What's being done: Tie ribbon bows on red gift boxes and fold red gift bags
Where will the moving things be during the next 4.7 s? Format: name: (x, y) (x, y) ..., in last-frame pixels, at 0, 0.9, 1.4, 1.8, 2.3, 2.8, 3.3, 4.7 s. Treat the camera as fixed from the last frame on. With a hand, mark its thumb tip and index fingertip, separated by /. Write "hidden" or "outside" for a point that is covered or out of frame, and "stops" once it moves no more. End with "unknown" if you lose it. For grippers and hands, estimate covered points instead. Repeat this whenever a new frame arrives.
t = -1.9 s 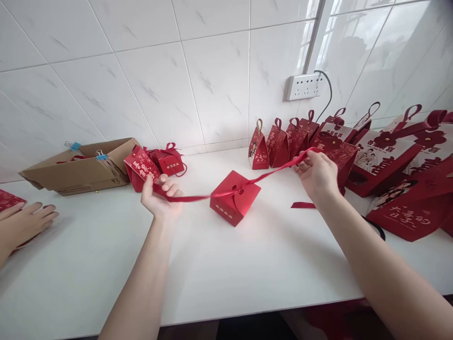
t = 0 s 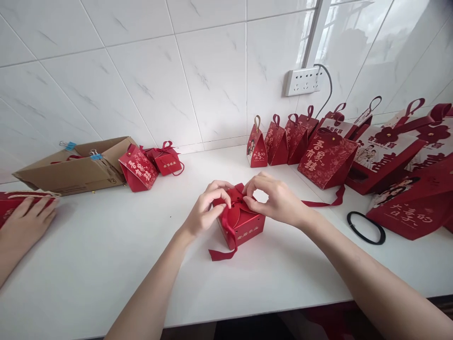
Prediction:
red satin ribbon: (234, 208) (236, 205) (240, 207) (242, 210) (240, 208) (241, 209) (238, 205) (243, 204)
left hand: (223, 206)/(227, 211) (225, 204)/(214, 212) (223, 208)/(212, 217) (226, 214)/(213, 223) (220, 211)/(209, 219) (220, 215)/(205, 218) (217, 213)/(204, 217) (229, 217)/(214, 221)
right hand: (245, 198)/(250, 203) (253, 192)/(262, 197) (257, 195)/(279, 217) (255, 209)/(269, 213) (256, 215)/(272, 210) (255, 203)/(276, 225) (255, 206)/(274, 211) (247, 191)/(254, 204)

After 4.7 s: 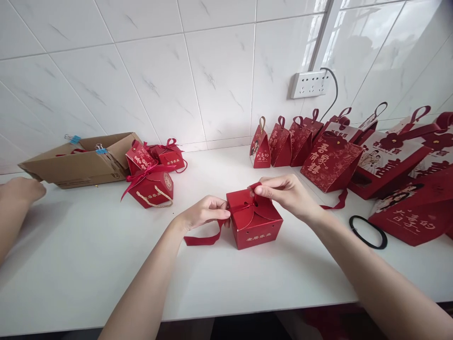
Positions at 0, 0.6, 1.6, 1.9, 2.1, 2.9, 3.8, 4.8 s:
red satin ribbon: (248, 203) (242, 199) (244, 197) (245, 194) (246, 192) (250, 201) stops
left hand: (234, 216)/(218, 219) (230, 210)/(225, 209) (241, 191)/(236, 197) (244, 179)/(242, 180) (243, 190)/(243, 192) (246, 193)/(253, 208) (238, 187)/(239, 201) (231, 198)/(223, 212)
right hand: (254, 190)/(259, 204) (244, 197)/(257, 185) (245, 197)/(244, 198) (246, 197)/(245, 200) (248, 189)/(248, 194) (252, 189)/(254, 194) (256, 189)/(253, 195) (268, 198)/(269, 212)

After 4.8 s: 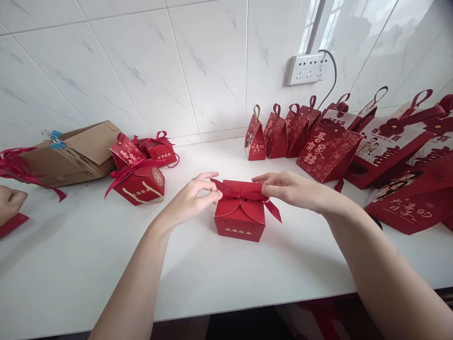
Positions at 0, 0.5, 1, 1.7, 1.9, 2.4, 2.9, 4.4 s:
red satin ribbon: (241, 194) (240, 196) (249, 201) (250, 195) (249, 197) (247, 196) (234, 194) (235, 199)
left hand: (222, 192)/(212, 207) (225, 191)/(225, 188) (238, 195)/(242, 201) (240, 198)/(240, 203) (240, 197)/(242, 201) (241, 196)/(246, 198) (220, 188)/(200, 204) (215, 209)/(199, 208)
right hand: (260, 191)/(262, 206) (258, 203)/(267, 214) (268, 214)/(279, 218) (254, 170)/(255, 180) (250, 179)/(253, 185) (251, 203)/(278, 206) (247, 193)/(250, 203) (260, 201)/(275, 198)

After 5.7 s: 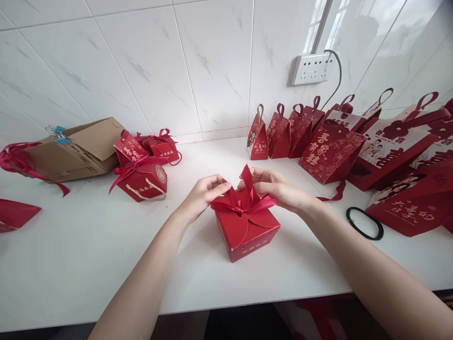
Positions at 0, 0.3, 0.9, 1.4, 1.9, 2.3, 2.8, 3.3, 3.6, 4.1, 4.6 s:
red gift box with petal top: (246, 226) (246, 226) (250, 231) (243, 231) (245, 191) (244, 192) (243, 194) (240, 194) (239, 193) (238, 192) (235, 180)
red satin ribbon: (242, 206) (244, 208) (244, 213) (236, 212) (244, 181) (243, 182) (240, 184) (237, 186) (236, 186) stops
left hand: (233, 183)/(223, 192) (235, 183)/(227, 186) (245, 200)/(243, 177) (243, 197)/(236, 204) (218, 189)/(214, 203) (235, 180)/(224, 171) (220, 173)/(215, 189) (224, 183)/(224, 194) (223, 184)/(219, 195) (217, 178)/(216, 188) (233, 203)/(222, 161)
right hand: (249, 189)/(243, 183) (248, 183)/(244, 176) (239, 189)/(238, 180) (250, 276)/(235, 181) (268, 165)/(266, 166) (257, 173)/(263, 180) (252, 166)/(254, 182) (250, 171)/(248, 181) (250, 170)/(247, 179) (257, 164)/(255, 176) (249, 200)/(247, 151)

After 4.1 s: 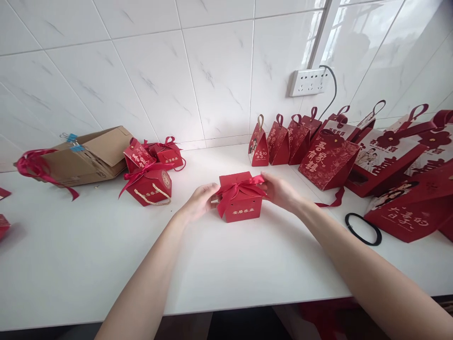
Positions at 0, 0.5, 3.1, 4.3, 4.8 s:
red gift box with petal top: (240, 196) (238, 185) hidden hidden hidden
red gift box with gold rope handle: (149, 185) (149, 185) hidden hidden (220, 177)
red satin ribbon: (141, 173) (141, 173) hidden hidden (224, 173)
left hand: (221, 184)/(219, 193) (235, 207)/(225, 167) unknown
right hand: (258, 171)/(256, 182) (251, 205)/(249, 159) unknown

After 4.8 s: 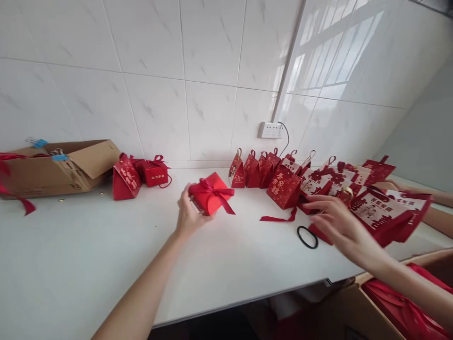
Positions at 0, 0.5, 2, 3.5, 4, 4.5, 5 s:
red gift box with gold rope handle: (210, 195) (213, 198) (216, 205) (217, 201) (218, 202) (220, 202) (223, 204)
red satin ribbon: (213, 192) (215, 194) (222, 201) (219, 215) (218, 202) (220, 201) (222, 208)
left hand: (213, 209)/(188, 183) (214, 216)/(194, 184) (211, 211)/(206, 191) (215, 205)/(214, 208) (210, 197)/(207, 203) (214, 203)/(210, 209) (218, 205)/(219, 200)
right hand: (312, 216)/(305, 211) (218, 199)/(219, 188) (262, 181)/(264, 184) (229, 198)/(231, 207) (232, 193)/(232, 202) stops

